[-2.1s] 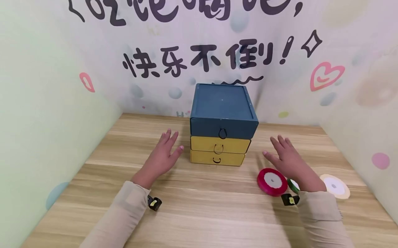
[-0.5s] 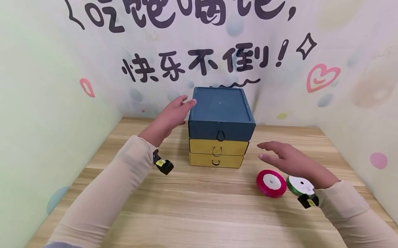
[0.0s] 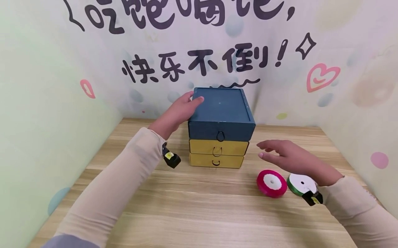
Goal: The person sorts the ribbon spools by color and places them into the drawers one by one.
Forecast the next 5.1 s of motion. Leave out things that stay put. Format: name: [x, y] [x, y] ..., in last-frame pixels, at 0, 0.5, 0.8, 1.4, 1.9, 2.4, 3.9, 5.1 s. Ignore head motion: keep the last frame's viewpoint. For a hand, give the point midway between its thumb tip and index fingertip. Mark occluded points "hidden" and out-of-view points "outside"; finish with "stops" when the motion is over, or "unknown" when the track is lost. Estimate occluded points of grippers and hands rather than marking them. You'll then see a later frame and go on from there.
right hand: [257, 153] [248, 155] [243, 156] [235, 153] [225, 149] [223, 143] [212, 138] [210, 141]

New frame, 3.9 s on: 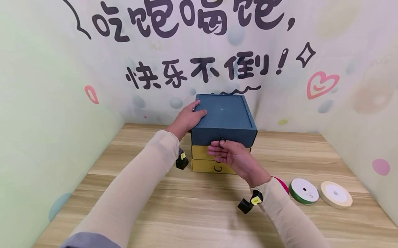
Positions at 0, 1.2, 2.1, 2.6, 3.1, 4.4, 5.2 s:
blue drawer with loop handle: [224, 136] [224, 137] [224, 139] [224, 140] [224, 140] [225, 143] [225, 145]
right hand: [214, 143] [212, 146] [213, 150] [213, 151] [213, 153] [213, 157] [214, 160]

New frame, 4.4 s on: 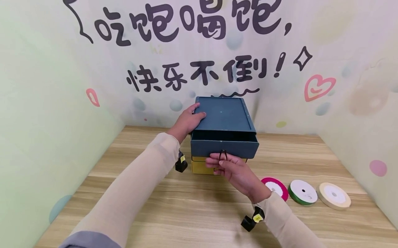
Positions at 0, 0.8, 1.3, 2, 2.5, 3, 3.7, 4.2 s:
blue drawer with loop handle: [224, 144] [224, 146] [225, 147] [225, 148] [225, 149] stops
right hand: [212, 158] [213, 161] [213, 163] [213, 166] [213, 167] [213, 169] [213, 172] [213, 174]

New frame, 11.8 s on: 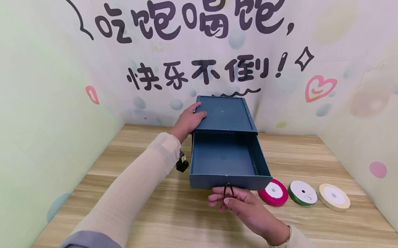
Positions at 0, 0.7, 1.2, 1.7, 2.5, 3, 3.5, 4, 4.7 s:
right hand: [217, 195] [217, 198] [218, 200] [218, 201] [217, 221] [214, 244] [228, 234] [270, 178] [293, 159]

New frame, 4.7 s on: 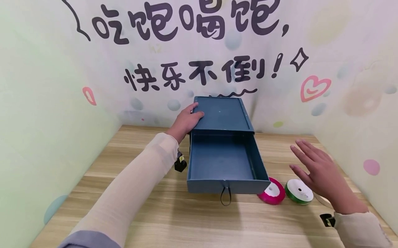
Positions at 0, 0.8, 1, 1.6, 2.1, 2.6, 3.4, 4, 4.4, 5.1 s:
cream ribbon spool: [325, 199] [325, 199] [325, 199] [325, 199] [325, 192] [322, 190] [313, 177] [297, 166] [280, 160] [274, 147]
right hand: [289, 158] [308, 171] [309, 180] [314, 187] [318, 189] [316, 189] [312, 178] [302, 168] [296, 164] [291, 153]

